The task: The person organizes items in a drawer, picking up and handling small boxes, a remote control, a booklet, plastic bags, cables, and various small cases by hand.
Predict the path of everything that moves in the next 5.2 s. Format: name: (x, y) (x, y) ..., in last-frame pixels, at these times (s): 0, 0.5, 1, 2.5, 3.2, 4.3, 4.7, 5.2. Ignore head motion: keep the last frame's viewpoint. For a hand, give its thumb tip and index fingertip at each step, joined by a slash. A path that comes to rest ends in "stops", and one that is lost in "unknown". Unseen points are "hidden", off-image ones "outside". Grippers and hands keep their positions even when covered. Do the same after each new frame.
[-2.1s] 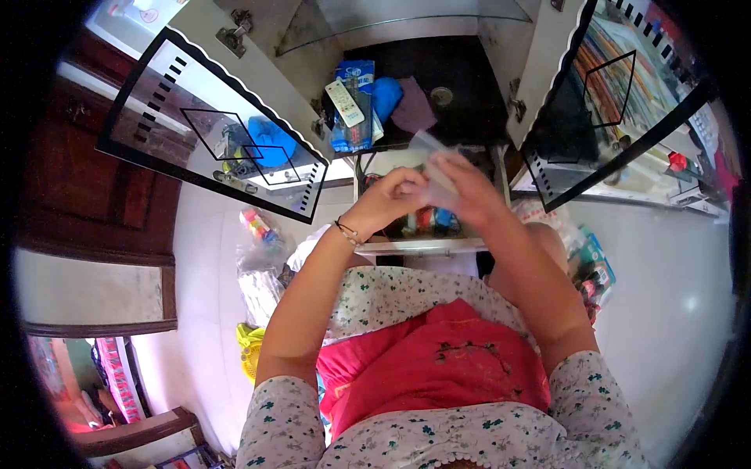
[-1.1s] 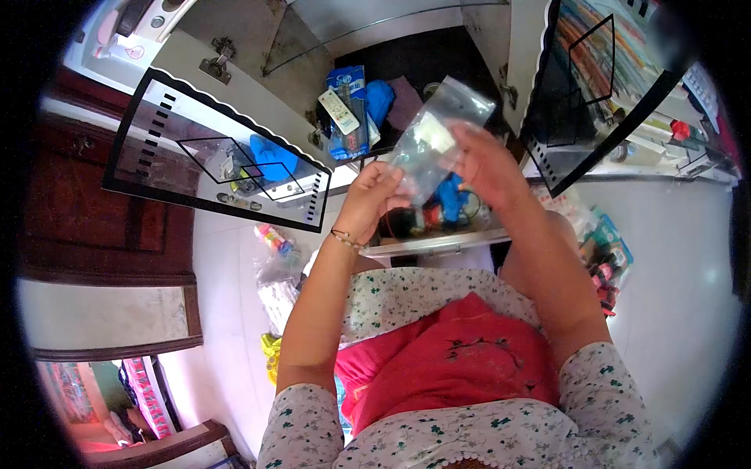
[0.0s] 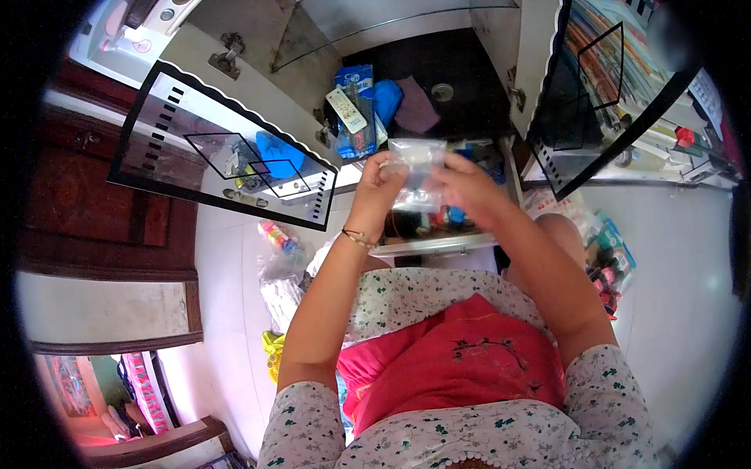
small clear plastic bag with pale contents: (417, 174) (403, 161) (440, 175) (497, 172) (489, 194) (512, 160) (461, 204) (456, 198)
pink plastic case: hidden hidden hidden hidden (455, 171) (432, 174) (439, 202) (429, 188)
right hand: (433, 169)/(424, 162) (451, 168)/(436, 155) (474, 145)/(466, 147) (491, 169)/(463, 154) (471, 179)/(469, 173) (519, 160)/(504, 142) (480, 205)/(469, 191) (486, 197)/(463, 177)

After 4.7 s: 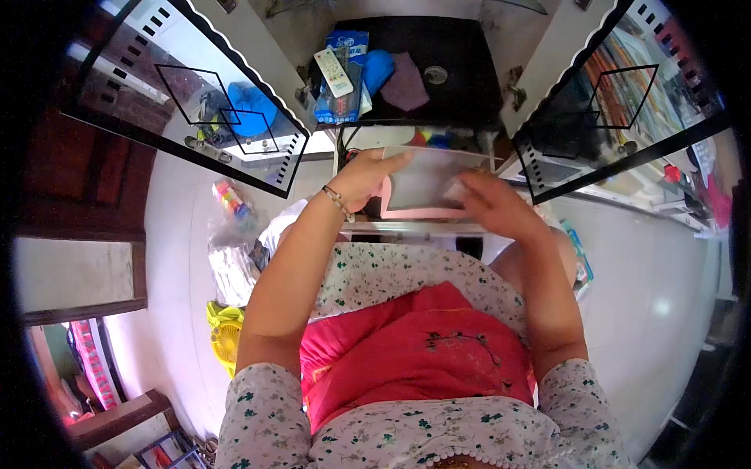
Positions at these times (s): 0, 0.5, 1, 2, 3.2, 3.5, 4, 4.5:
small clear plastic bag with pale contents: (455, 190) (448, 183) (444, 127) (466, 92) (470, 102) stops
pink plastic case: (432, 184) (422, 167) (423, 117) (448, 91) (457, 96) stops
left hand: (408, 157)/(411, 165) (399, 143)/(407, 153) (401, 104)/(405, 111) (426, 85)/(427, 84) (440, 90)/(443, 79) (456, 195)/(462, 193) (458, 207)/(461, 202) (445, 213)/(444, 206)
right hand: (468, 194)/(457, 178) (474, 188)/(455, 162) (522, 171)/(518, 147) (510, 173)/(502, 156) (507, 169)/(501, 156) (511, 168)/(506, 155) stops

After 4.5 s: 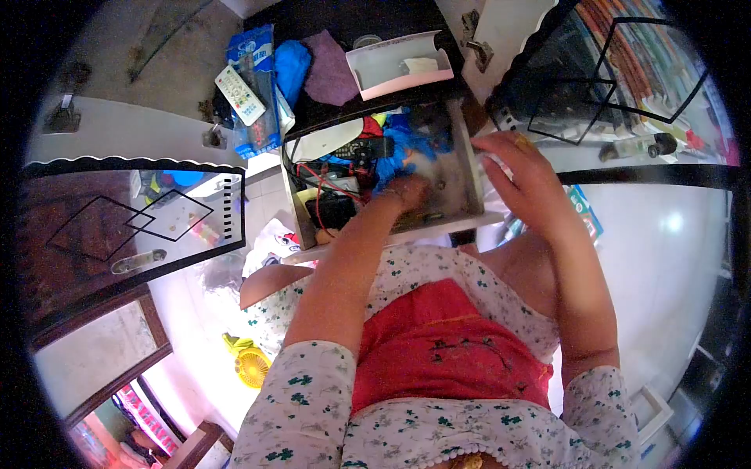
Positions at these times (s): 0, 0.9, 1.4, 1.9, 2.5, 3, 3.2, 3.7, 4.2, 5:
silver pill blister pack: hidden (386, 135) (413, 111) (386, 134) (225, 233) (215, 281) (191, 297) (220, 303) hidden hidden
cream paper tag: hidden (381, 161) (327, 128) (239, 96) stops
left hand: (422, 201)/(420, 191) (370, 145)/(363, 161) (301, 123)/(304, 119) (308, 135)/(325, 134) (225, 260)/(232, 252) (220, 297)/(224, 289) (212, 324)/(197, 319) (237, 320)/(221, 316) (224, 308)/(214, 296) (379, 313)/(390, 295)
right hand: (492, 163)/(482, 143) (426, 154)/(417, 161) (467, 125)/(448, 103) (449, 142)/(429, 118) (392, 153)/(379, 134) (395, 159)/(385, 134) (395, 158)/(388, 134) (401, 159)/(391, 134) (427, 148)/(413, 133) (442, 180)/(442, 174)

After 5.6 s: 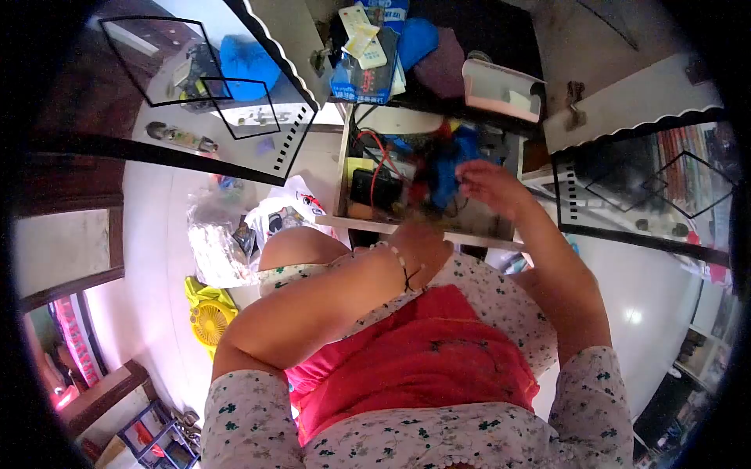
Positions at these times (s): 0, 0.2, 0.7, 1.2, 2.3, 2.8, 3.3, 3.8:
small round coin: hidden (470, 178) (431, 170) (423, 169) (447, 149) hidden hidden hidden
left hand: (435, 264)/(435, 251) (433, 265)/(436, 253) (448, 241)/(451, 226) (454, 239)/(455, 225) (452, 183)/(446, 169) (445, 132)/(442, 126) (348, 29)/(345, 26) (428, 70)/(456, 49)
right hand: (469, 172)/(461, 171) (486, 157)/(461, 164) (508, 145)/(432, 142) (536, 151)/(455, 152) (516, 144)/(471, 134) (502, 161)/(475, 152) (419, 253)/(408, 244) (392, 305)/(385, 294)

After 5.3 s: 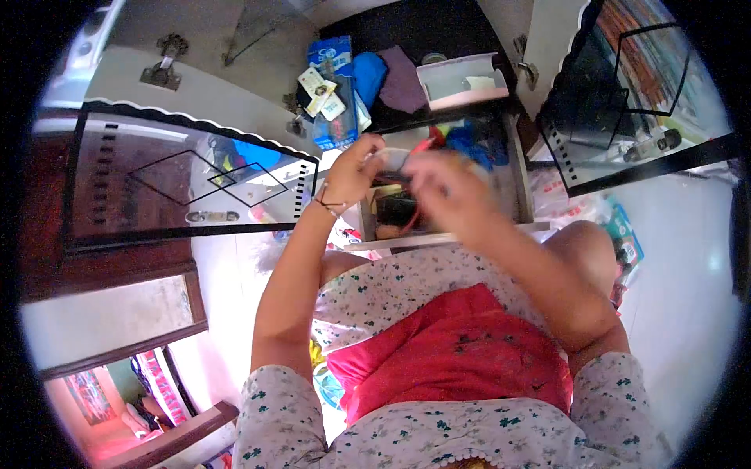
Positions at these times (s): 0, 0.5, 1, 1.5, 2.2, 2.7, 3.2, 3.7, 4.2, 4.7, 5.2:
small grey notebook: (394, 174) (388, 155) (416, 163) (406, 128) (401, 142) (422, 133) (419, 129) (420, 130) (418, 130) (419, 130) (431, 129)
left hand: (389, 162)/(387, 152) (352, 129)/(345, 121) (407, 157)/(379, 112) (361, 154)/(348, 111) (429, 169)/(406, 134) (393, 151)/(398, 145) (371, 146)/(385, 144) (368, 143)/(383, 143) (366, 142)/(377, 143) (363, 141)/(375, 143) (390, 160)/(370, 113)
right hand: (420, 187)/(412, 176) (443, 127)/(440, 122) (439, 133)/(399, 152) (492, 103)/(453, 95) (433, 133)/(437, 111) (493, 111)/(460, 104) (495, 107)/(463, 99) (500, 108)/(465, 98) (499, 105)/(463, 95) (501, 103)/(463, 92) (494, 108)/(459, 98)

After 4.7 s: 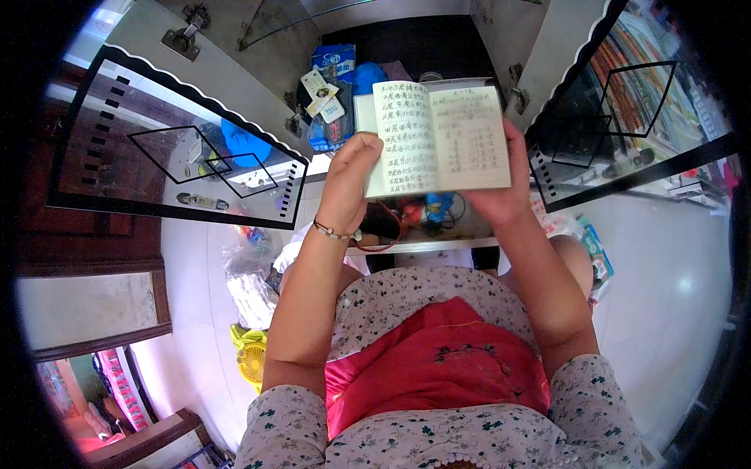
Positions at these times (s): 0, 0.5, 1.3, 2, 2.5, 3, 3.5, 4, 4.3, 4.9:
small grey notebook: (433, 138) (446, 139) (358, 92) (326, 91) stops
red cable: (393, 229) (393, 229) (393, 229) (393, 229) (382, 209) (389, 185) (381, 213) (516, 175) (594, 262) (490, 121)
left hand: (376, 143)/(387, 147) (407, 162)/(389, 117) (359, 128)/(379, 97) (359, 137)/(374, 112) (332, 228)/(348, 223) (364, 199)/(360, 198) (222, 170)/(269, 157) unknown
right hand: (505, 124)/(472, 110) (498, 127)/(467, 115) (479, 132)/(443, 134) (534, 107)/(493, 102) (543, 107)/(505, 98) (527, 111)/(492, 107) (471, 147)/(453, 139) (432, 195)/(423, 155) (408, 203)/(400, 191) (561, 119)/(551, 110)

